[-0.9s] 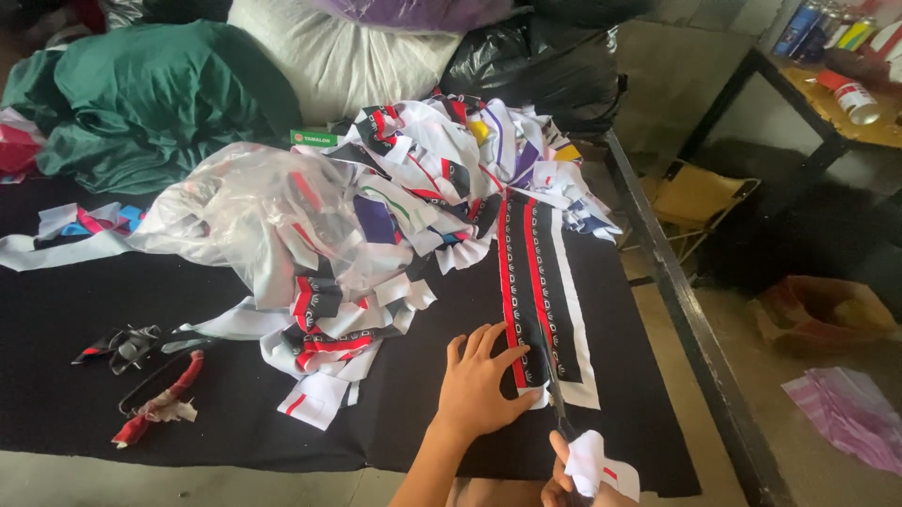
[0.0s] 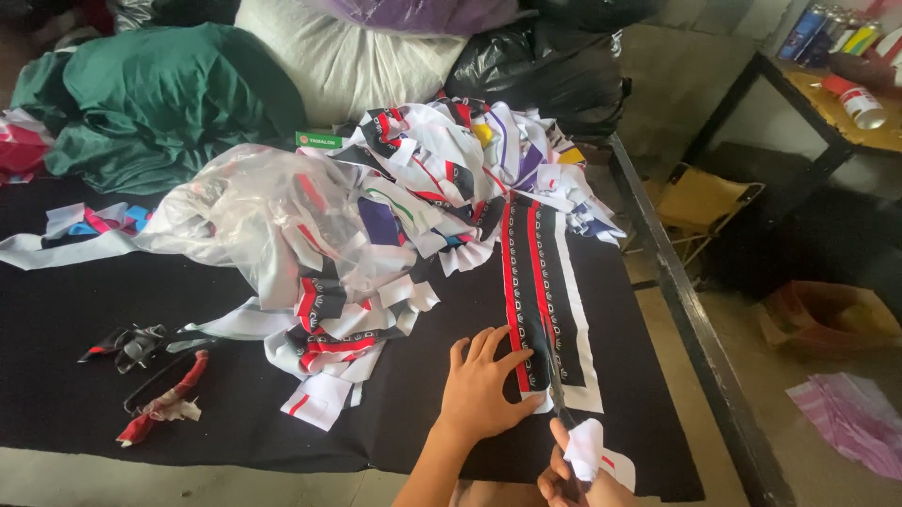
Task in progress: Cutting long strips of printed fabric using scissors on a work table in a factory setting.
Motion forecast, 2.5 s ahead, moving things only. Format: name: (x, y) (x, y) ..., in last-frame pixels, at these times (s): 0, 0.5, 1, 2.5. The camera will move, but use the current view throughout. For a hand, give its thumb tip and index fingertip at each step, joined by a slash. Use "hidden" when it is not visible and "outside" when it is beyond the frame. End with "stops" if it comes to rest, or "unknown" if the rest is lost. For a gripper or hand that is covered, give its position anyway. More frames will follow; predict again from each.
left hand: (542, 398)/(529, 351) (541, 400)/(529, 353) (540, 398)/(529, 354) (540, 368)/(529, 329)

